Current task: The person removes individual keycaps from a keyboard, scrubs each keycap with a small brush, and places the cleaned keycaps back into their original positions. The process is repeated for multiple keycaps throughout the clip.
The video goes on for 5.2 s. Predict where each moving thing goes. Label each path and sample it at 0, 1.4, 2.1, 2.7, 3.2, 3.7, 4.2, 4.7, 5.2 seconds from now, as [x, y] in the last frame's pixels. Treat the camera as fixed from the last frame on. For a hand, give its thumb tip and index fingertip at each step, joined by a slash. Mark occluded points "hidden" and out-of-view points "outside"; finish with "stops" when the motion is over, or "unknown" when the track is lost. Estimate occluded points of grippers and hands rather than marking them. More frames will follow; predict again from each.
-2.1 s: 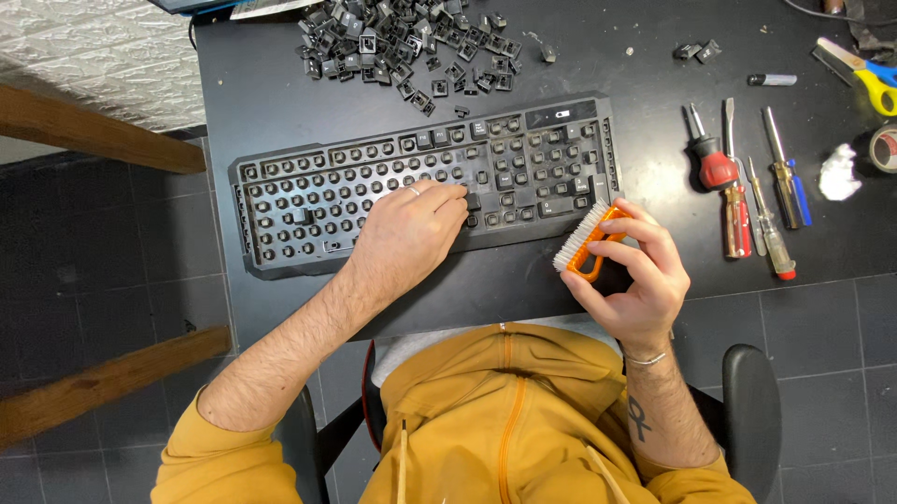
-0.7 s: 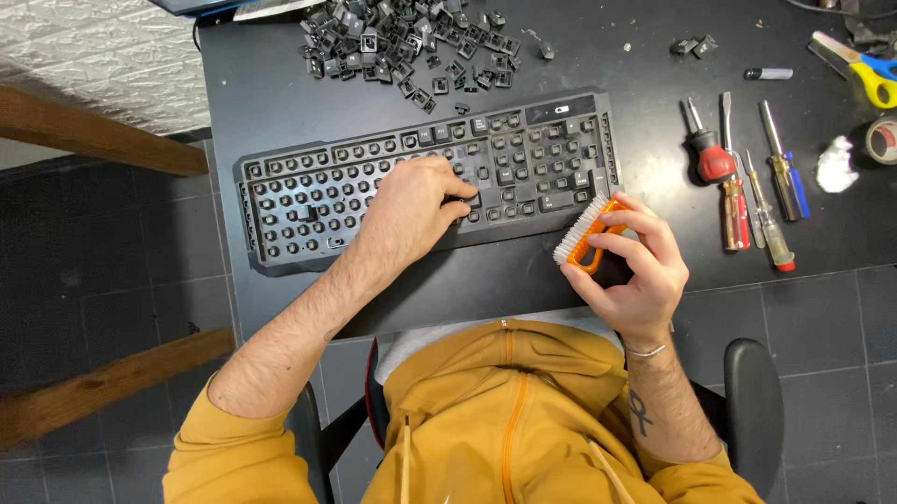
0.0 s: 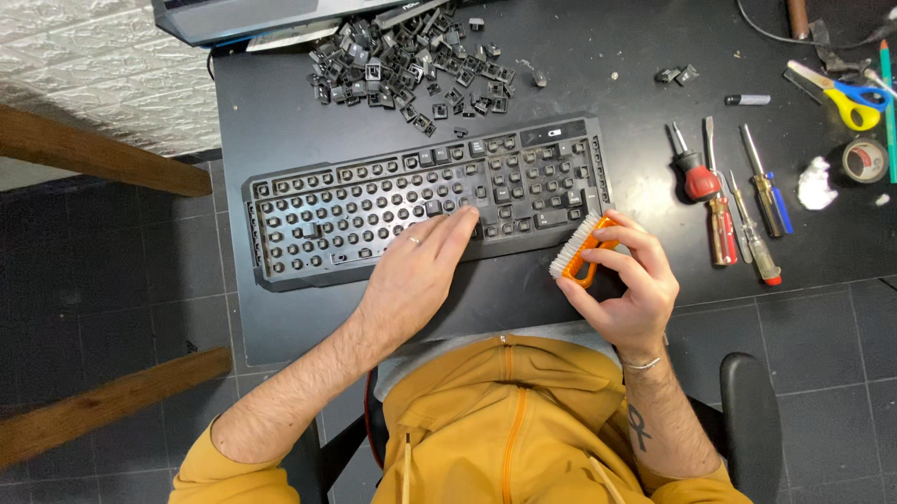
orange scrub brush with white bristles: [583, 249] [582, 257] [580, 254] [536, 269] [531, 278] [500, 303] [503, 305] [541, 269] [520, 280]
small black keycap: hidden hidden hidden [533, 229] [530, 245] [519, 238] stops
left hand: [454, 243]/[477, 210] [398, 82]/[432, 27] [515, 233]/[537, 232] [520, 244]/[530, 214] [523, 252]/[526, 220] [513, 240]/[496, 223] [513, 239]/[488, 227] [524, 253]/[496, 239] [515, 239]/[488, 223]
right hand: [557, 270]/[584, 254] [561, 279]/[584, 263] [558, 277]/[580, 260] [507, 308]/[536, 278] [489, 314]/[517, 294] [470, 347]/[489, 323] [478, 344]/[489, 328] [501, 298]/[525, 282] [481, 317]/[505, 298]

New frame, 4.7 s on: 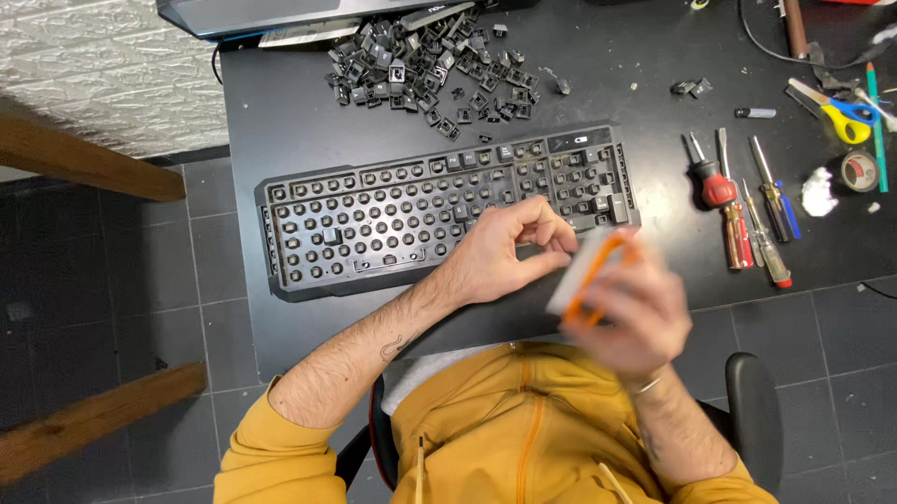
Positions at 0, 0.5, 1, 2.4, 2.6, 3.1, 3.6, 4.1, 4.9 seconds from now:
orange scrub brush with white bristles: [593, 277] [569, 288] [568, 288] [547, 316] [621, 259] [630, 265] [634, 274] [586, 292] [645, 259]
small black keycap: [566, 246] [564, 246] [565, 243] [563, 245] [572, 275] [577, 278] [581, 277] [573, 267] [577, 279]
left hand: [574, 261]/[546, 247] [563, 247]/[536, 231] [560, 246]/[534, 228] [560, 246]/[533, 233] [571, 277]/[547, 258] [573, 279]/[548, 264] [574, 278]/[552, 262] [569, 271]/[546, 252] [575, 282]/[548, 259]
right hand: [550, 306]/[577, 290] [528, 326]/[555, 306] [530, 328]/[559, 308] [521, 357]/[541, 345] [579, 289]/[602, 284] [585, 299]/[610, 290] [586, 308]/[609, 301] [558, 322]/[578, 320] [601, 293]/[622, 286]

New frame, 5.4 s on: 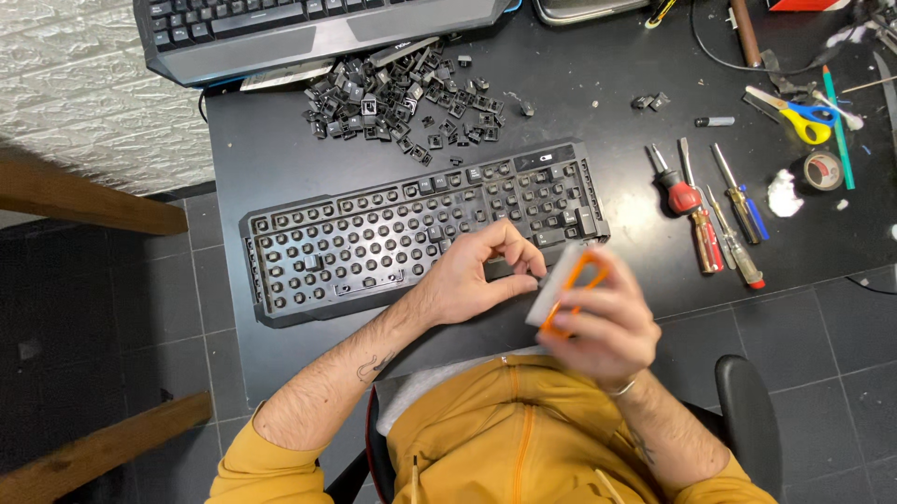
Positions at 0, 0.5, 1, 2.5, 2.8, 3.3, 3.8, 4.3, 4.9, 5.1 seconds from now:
orange scrub brush with white bristles: [569, 291] [568, 292] [600, 265] [607, 267] [590, 275] [548, 313] [568, 281] [586, 275] [610, 254] [537, 321]
small black keycap: [542, 281] [545, 282] [547, 282] [553, 288] [548, 287] [540, 267] [543, 275] [547, 284] [544, 283] [536, 264]
left hand: [540, 284]/[514, 267] [542, 291]/[524, 270] [545, 283]/[522, 265] [550, 293]/[523, 278] [547, 289]/[521, 277] [538, 271]/[514, 263] [542, 288]/[526, 283] [542, 286]/[516, 264] [540, 286]/[519, 265] [532, 268]/[509, 262]
right hand: [534, 329]/[554, 323] [533, 326]/[549, 323] [564, 300]/[584, 291] [571, 299]/[591, 295] [549, 307]/[570, 301] [521, 363]/[541, 347] [532, 315]/[547, 308] [544, 303]/[564, 306] [559, 282]/[590, 288] [508, 369]/[536, 362]

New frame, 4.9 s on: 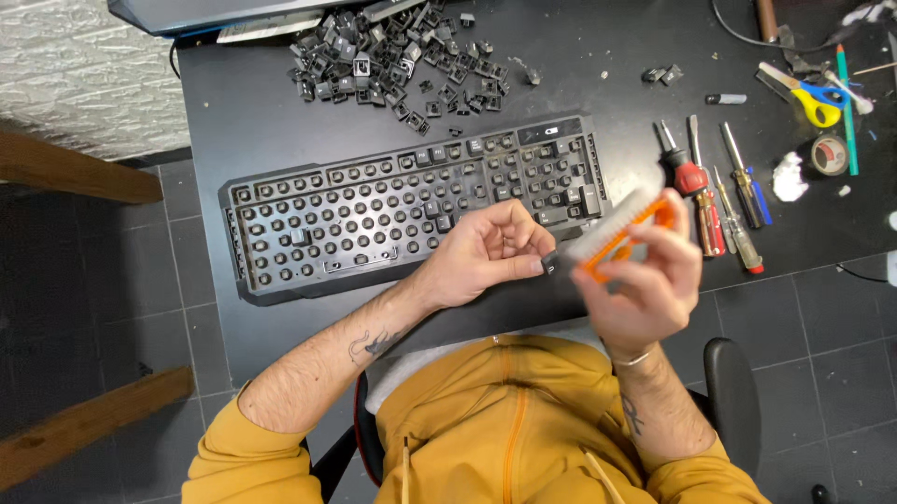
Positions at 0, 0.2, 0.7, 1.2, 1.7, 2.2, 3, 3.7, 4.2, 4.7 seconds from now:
orange scrub brush with white bristles: [622, 235] [540, 303] [540, 291] [544, 295] [513, 340] [535, 299] [610, 235] [601, 240] stops
small black keycap: [549, 263] [542, 243] [541, 245] [540, 238] [543, 253] [536, 244] [420, 196] [369, 205] stops
left hand: [544, 266]/[523, 244] [537, 247]/[513, 240] [539, 247]/[513, 250] [535, 238]/[511, 237] [538, 255]/[528, 235] [529, 241]/[527, 226] [418, 207]/[421, 184] [367, 220]/[360, 164] [366, 212]/[381, 193] [365, 211]/[377, 191]
right hand: [566, 263]/[599, 270] [509, 352]/[538, 345] [506, 327]/[520, 313] [516, 335]/[535, 326] [491, 389]/[505, 380] [503, 345]/[520, 332] [574, 255]/[595, 251] stops

